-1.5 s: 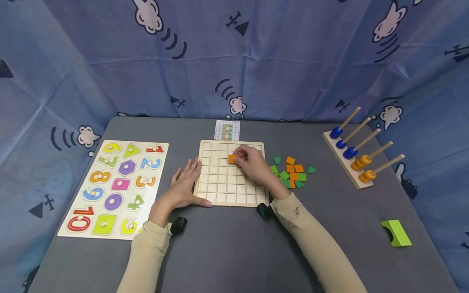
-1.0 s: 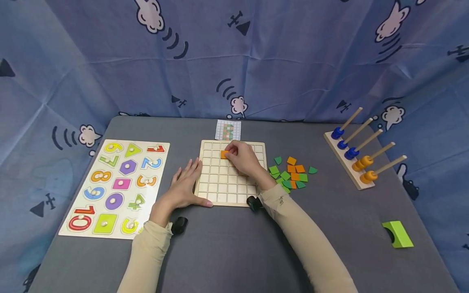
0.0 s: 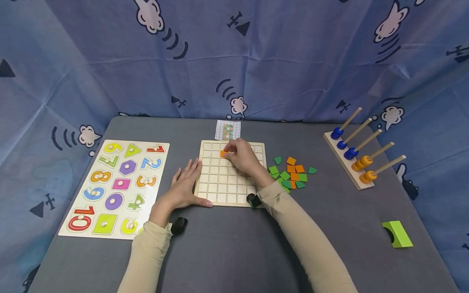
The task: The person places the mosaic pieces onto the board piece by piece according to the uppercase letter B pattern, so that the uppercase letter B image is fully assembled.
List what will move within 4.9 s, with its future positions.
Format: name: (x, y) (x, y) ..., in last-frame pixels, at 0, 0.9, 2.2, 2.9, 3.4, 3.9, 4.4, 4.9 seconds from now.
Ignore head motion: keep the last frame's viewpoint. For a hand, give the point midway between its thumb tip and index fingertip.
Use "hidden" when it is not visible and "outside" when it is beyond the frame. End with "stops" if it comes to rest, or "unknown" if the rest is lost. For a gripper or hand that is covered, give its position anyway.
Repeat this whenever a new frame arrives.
light green square tile: (285, 175) (285, 175) (285, 175) (281, 176) (260, 165) (242, 157) (236, 155) (232, 154)
right hand: (232, 154) (264, 168) (298, 179) (292, 175) (270, 164) (251, 155) (244, 153) (240, 152)

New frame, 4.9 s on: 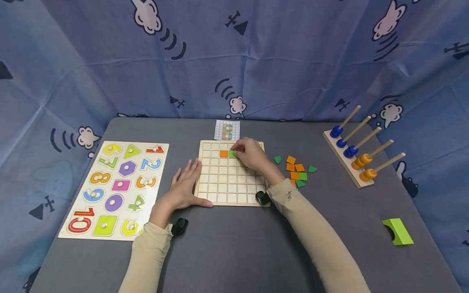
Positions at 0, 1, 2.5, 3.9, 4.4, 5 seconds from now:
dark green quarter-circle tile: (278, 160) hidden (255, 152) (240, 154) stops
right hand: (240, 152) (277, 154) (260, 153) (251, 154) (264, 156) (288, 165)

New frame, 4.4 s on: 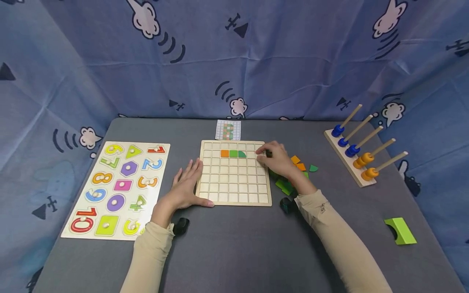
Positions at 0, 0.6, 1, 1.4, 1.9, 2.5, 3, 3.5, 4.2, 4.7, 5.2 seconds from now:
light green square tile: (275, 171) (275, 171) (274, 170) (272, 162) (246, 163) (228, 161) stops
right hand: (265, 155) (289, 164) (282, 171) (280, 162) (255, 162) (236, 160) (233, 159) (234, 163) (249, 166) (267, 165) (286, 167)

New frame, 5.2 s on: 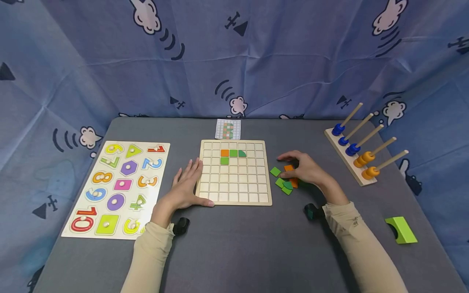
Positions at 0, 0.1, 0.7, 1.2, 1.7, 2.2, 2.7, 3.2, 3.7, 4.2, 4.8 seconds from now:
orange square tile: (289, 168) (289, 168) (287, 169) (280, 170) (264, 164) (247, 161) (242, 161) stops
right hand: (286, 166) (291, 166) (294, 169) (286, 168) (272, 161) (256, 159) (251, 159) (252, 160) (269, 164) (287, 170) (296, 174)

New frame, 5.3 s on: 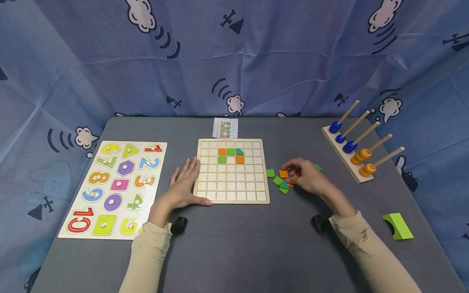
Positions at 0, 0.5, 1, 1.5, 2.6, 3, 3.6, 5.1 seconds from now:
orange square tile: (284, 173) (275, 165) (239, 167) (224, 166) stops
light green square tile: (270, 173) (270, 173) (270, 173) (270, 173) (270, 173) (270, 173) (270, 173) (251, 167)
right hand: (291, 176) (280, 166) (248, 165) (234, 164) (235, 168) (249, 171) (271, 174) (259, 167)

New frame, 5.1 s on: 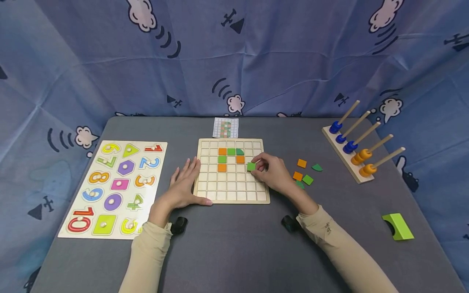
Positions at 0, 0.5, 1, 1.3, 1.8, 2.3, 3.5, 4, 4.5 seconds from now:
light green square tile: (251, 167) (237, 168) (232, 168) stops
dark green quarter-circle tile: (317, 167) (317, 167) (317, 167) (317, 167) (317, 167) (317, 167) (316, 166) (305, 169) (279, 164)
right hand: (259, 167) (245, 169) (240, 168) (240, 167) (242, 167) (253, 170) (315, 164) (307, 168) (285, 162)

